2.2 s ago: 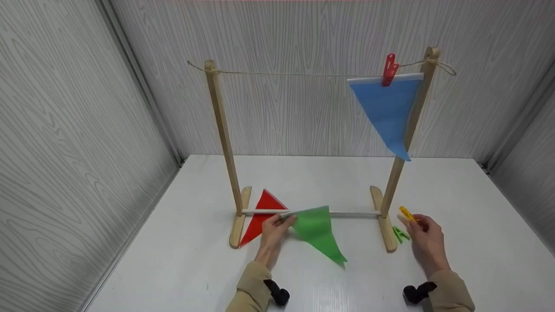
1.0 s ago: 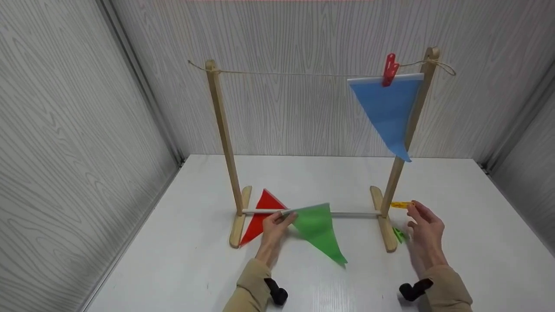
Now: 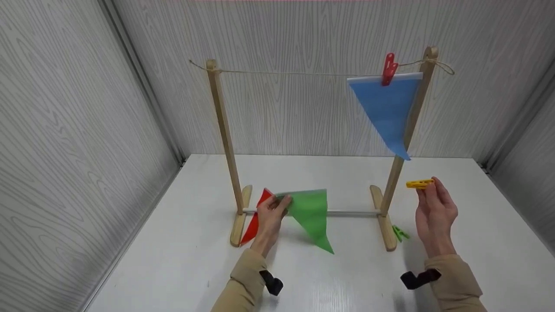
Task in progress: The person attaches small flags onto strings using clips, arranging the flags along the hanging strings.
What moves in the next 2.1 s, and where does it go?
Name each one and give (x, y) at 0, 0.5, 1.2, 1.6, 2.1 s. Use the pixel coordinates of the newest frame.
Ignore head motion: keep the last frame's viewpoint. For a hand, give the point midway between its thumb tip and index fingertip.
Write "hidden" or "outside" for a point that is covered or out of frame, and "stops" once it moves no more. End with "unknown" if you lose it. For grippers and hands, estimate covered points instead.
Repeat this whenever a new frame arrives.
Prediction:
green triangular flag: (311, 213) (306, 194) (303, 178) (303, 167) (306, 155)
yellow clothespin: (420, 185) (426, 167) (423, 135) (407, 116) (381, 89)
left hand: (286, 191) (282, 177) (281, 153) (281, 141) (281, 126)
right hand: (427, 176) (435, 159) (435, 127) (418, 108) (391, 80)

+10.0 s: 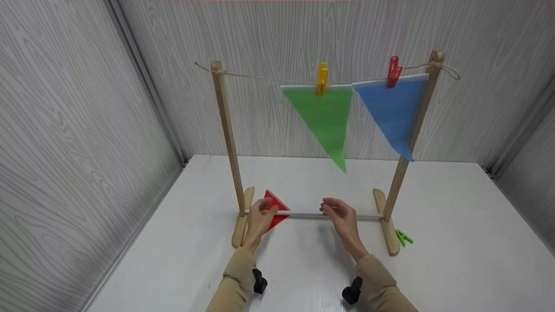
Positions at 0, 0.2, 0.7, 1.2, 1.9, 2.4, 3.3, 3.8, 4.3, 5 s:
red triangular flag: (271, 213) (271, 213) (271, 213) (271, 213) (269, 214) (275, 217) (281, 226) (288, 234) (295, 240) (301, 243)
left hand: (271, 200) (271, 203) (270, 210) (271, 214) (272, 218) (273, 219) (275, 221) (280, 226) (287, 229) (293, 231)
right hand: (320, 199) (319, 202) (319, 206) (318, 213) (319, 215) (318, 218) stops

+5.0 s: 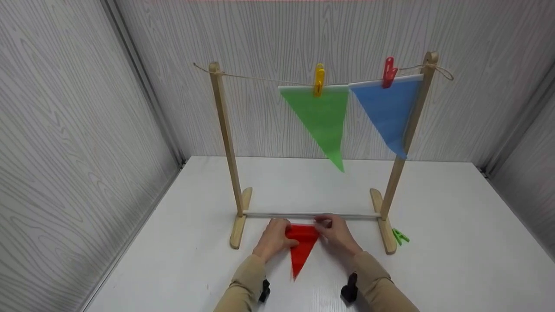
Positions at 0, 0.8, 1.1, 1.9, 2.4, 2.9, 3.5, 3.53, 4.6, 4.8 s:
red triangular flag: (299, 243) (300, 242) (310, 241) (313, 232) (315, 232) (312, 231) stops
left hand: (291, 231) (294, 229) (294, 223) (281, 206) stops
right hand: (312, 219) (315, 220) (316, 215) (319, 206) (320, 206) (329, 206) (379, 209) (382, 210) (399, 232) (399, 234)

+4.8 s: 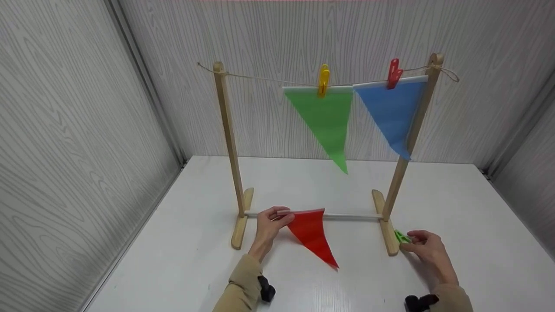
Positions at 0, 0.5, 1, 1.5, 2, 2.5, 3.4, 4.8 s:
red triangular flag: (310, 230) (311, 230) (309, 229) (309, 227) (307, 222) (298, 216) (281, 190) (264, 154)
green clothespin: (402, 237) (403, 238) (403, 232) (405, 220) (403, 211) (400, 205) (378, 178) (310, 115)
left hand: (287, 207) (288, 208) (286, 206) (286, 206) (283, 202) (277, 193) (256, 169) (238, 131)
right hand: (401, 236) (402, 237) (404, 232) (404, 215) (406, 209) (404, 201) (384, 173) (316, 110)

